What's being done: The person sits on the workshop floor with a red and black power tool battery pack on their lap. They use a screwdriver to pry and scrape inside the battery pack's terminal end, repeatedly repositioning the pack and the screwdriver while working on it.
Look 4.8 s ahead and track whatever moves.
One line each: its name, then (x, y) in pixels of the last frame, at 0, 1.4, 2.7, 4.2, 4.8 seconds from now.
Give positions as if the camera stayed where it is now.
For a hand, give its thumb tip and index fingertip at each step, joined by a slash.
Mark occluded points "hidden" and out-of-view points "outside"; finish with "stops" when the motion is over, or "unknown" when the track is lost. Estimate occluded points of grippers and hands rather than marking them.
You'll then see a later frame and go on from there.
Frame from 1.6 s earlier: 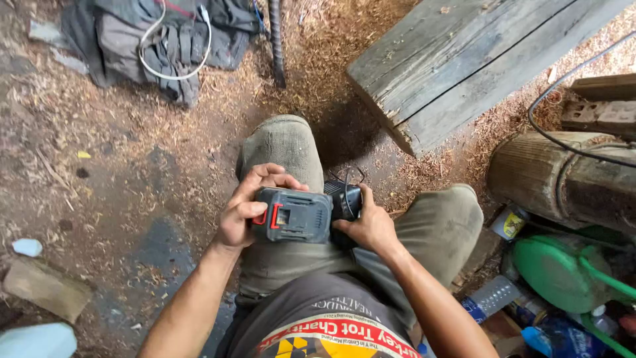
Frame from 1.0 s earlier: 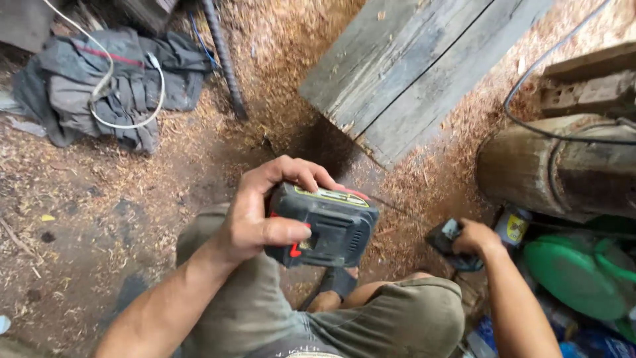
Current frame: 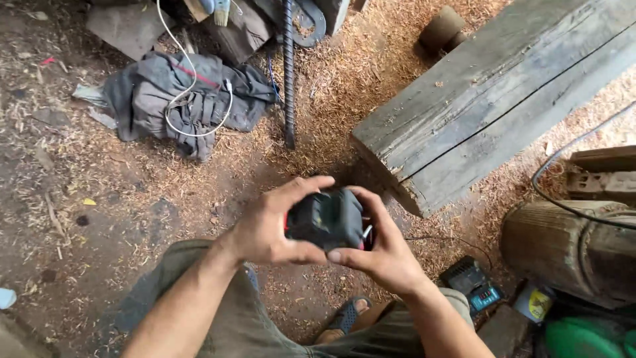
red and black battery pack: (324, 219) (274, 217) (289, 228) (289, 251) (290, 247)
L-shaped metal screwdriver key: (368, 232) (393, 209) (339, 257) (332, 275) (322, 261)
left hand: (322, 258)/(329, 181) (276, 262)/(276, 180) (287, 262)/(305, 193) (292, 280)/(313, 229) (298, 274)/(314, 225)
right hand: (331, 258)/(346, 191) (420, 248)/(430, 195) (357, 275)/(347, 256) (341, 288)/(326, 274) (340, 282)/(325, 249)

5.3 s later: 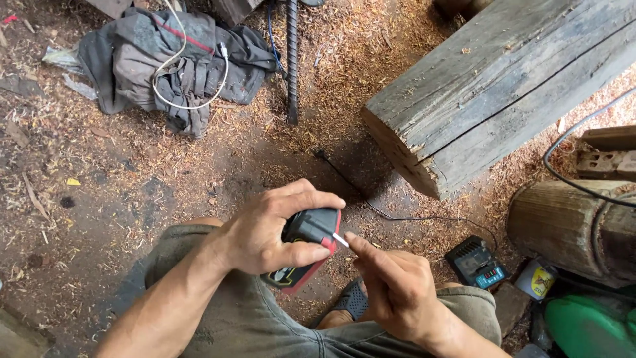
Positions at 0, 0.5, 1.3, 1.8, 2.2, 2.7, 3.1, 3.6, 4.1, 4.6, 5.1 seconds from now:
red and black battery pack: (306, 244) (298, 251) (302, 232) (276, 206) (250, 246) (260, 235) (271, 223) (280, 228) (281, 226) (281, 219) (279, 214)
L-shaped metal screwdriver key: (344, 242) (341, 231) (356, 218) (350, 177) (346, 167) (336, 145) (350, 219) (351, 234) (354, 232) (356, 233) (360, 232)
left hand: (321, 255)/(337, 206) (323, 239)/(332, 207) (328, 247)/(327, 196) (274, 203)/(287, 149) (215, 256)/(274, 186) (216, 246)/(286, 171) (275, 248)/(295, 179) (282, 265)/(302, 188) (285, 266)/(301, 190) (290, 256)/(297, 181) (290, 252)/(296, 179)
right hand: (360, 269)/(349, 236) (364, 260)/(351, 220) (398, 255)/(401, 203) (371, 187)/(369, 194) (358, 176)/(356, 173) (351, 181)/(335, 148) (378, 232)/(366, 214) (381, 242)/(369, 230) (381, 239)/(366, 234) (380, 240)/(366, 241) (390, 241)/(375, 235)

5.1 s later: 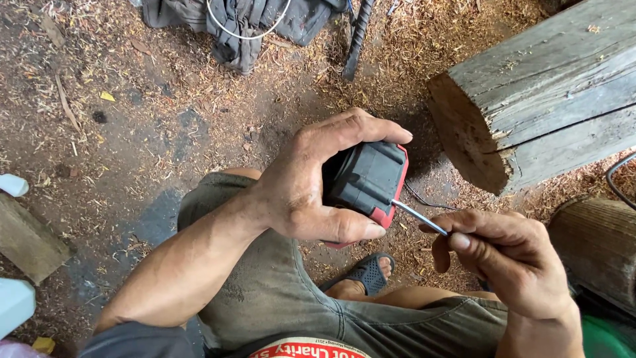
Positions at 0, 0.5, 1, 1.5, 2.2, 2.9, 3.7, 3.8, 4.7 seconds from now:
red and black battery pack: (366, 184) (355, 194) (342, 189) (333, 191) (361, 200) (385, 198) (384, 215) (380, 214) (379, 220)
L-shaped metal screwdriver key: (425, 221) (402, 201) (387, 198) (398, 191) (397, 195) (402, 217) (406, 247) (411, 242) (394, 257)
left hand: (371, 230)/(396, 147) (359, 215)/(391, 158) (354, 206)/(375, 159) (351, 187)/(370, 159) (379, 206)/(389, 160) (398, 251)/(416, 174) (387, 273)/(425, 208) (386, 266)/(418, 205) (381, 259)/(424, 228)
right hand: (457, 239)/(439, 227) (430, 224)/(433, 205) (412, 221)/(406, 220) (419, 225)/(432, 205) (418, 228)/(419, 204) (418, 241)/(415, 209) (422, 271)/(418, 251) (429, 271)/(432, 242) (420, 262)/(398, 264)

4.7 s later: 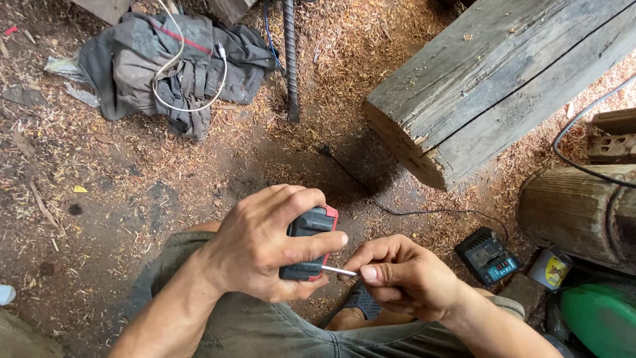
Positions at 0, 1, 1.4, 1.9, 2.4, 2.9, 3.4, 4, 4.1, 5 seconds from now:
red and black battery pack: (308, 244) (296, 253) (302, 254) (305, 254) (302, 258) (301, 260) (307, 255) (262, 259) (227, 277) (233, 294)
L-shaped metal screwdriver key: (345, 271) (335, 234) (340, 234) (342, 236) (339, 243) (336, 238) (348, 233) (366, 195) (356, 184) (311, 281)
left hand: (322, 277)/(341, 241) (327, 258)/(329, 218) (329, 263)/(335, 220) (331, 263)/(339, 220) (328, 270)/(336, 226) (329, 264)/(333, 225) (335, 263)/(341, 217) (252, 321)/(271, 191) (238, 319)/(201, 220) (266, 321)/(235, 269)
right hand: (367, 270)/(351, 277) (368, 266)/(348, 232) (367, 269)/(351, 234) (369, 265)/(356, 234) (368, 274)/(350, 239) (366, 262)/(352, 233) (415, 224)/(379, 188) (375, 199)/(380, 195) (370, 204)/(374, 191) (344, 287)/(331, 281)

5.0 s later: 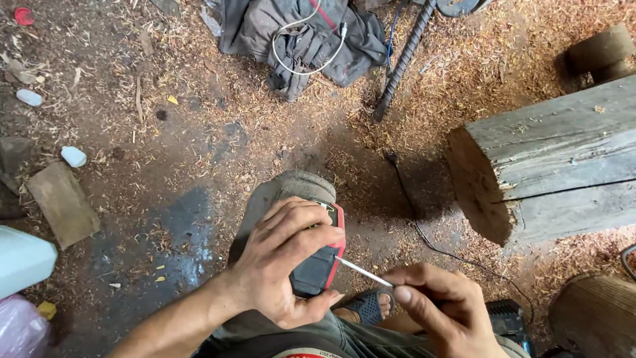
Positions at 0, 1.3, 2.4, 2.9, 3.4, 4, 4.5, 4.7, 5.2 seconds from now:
red and black battery pack: (318, 254) (346, 274) (328, 234) (329, 237) (327, 237) (322, 234) (324, 238) (325, 239) (327, 243)
L-shaped metal screwdriver key: (369, 274) (372, 284) (387, 270) (396, 274) (388, 277) (394, 287) (396, 270) (392, 275) (397, 282)
left hand: (332, 292)/(335, 232) (339, 291)/(366, 256) (366, 277)/(372, 263) (370, 277)/(374, 266) (373, 284)/(367, 271) (372, 284)/(364, 272) (375, 277)/(370, 266) (380, 281)/(372, 272) (376, 287)/(370, 275)
right hand: (402, 295)/(388, 284) (392, 296)/(382, 282) (400, 299)/(389, 273) (406, 280)/(404, 265) (390, 285)/(392, 272) (408, 310)/(398, 317) (409, 283)/(410, 266) (407, 293)/(403, 276) (393, 287)/(407, 278)

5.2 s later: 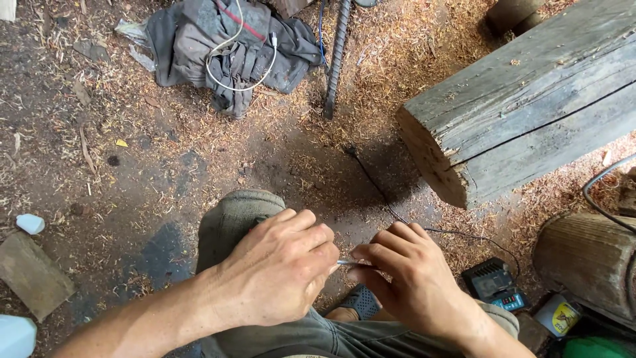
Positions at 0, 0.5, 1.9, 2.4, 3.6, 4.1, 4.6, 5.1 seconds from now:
red and black battery pack: (278, 243) (299, 269) (234, 255) (241, 274) (252, 268) (257, 269) (262, 266) (270, 264)
L-shaped metal screwdriver key: (356, 264) (343, 268) (306, 265) (300, 277) (296, 275) (302, 272) (292, 267) (312, 268)
left hand: (333, 272)/(325, 263) (315, 283)/(332, 227) (260, 278)/(214, 214) (271, 296)/(222, 237) (272, 293)/(241, 233) (278, 295)/(244, 231) (274, 285)/(278, 246) (281, 280)/(287, 249)
right hand: (354, 269)/(364, 257) (355, 278)/(365, 266) (333, 284)/(324, 269) (329, 287)/(314, 284) (310, 284)/(306, 275) (314, 281)/(313, 263) (312, 285)/(302, 256) (320, 278)/(314, 260)

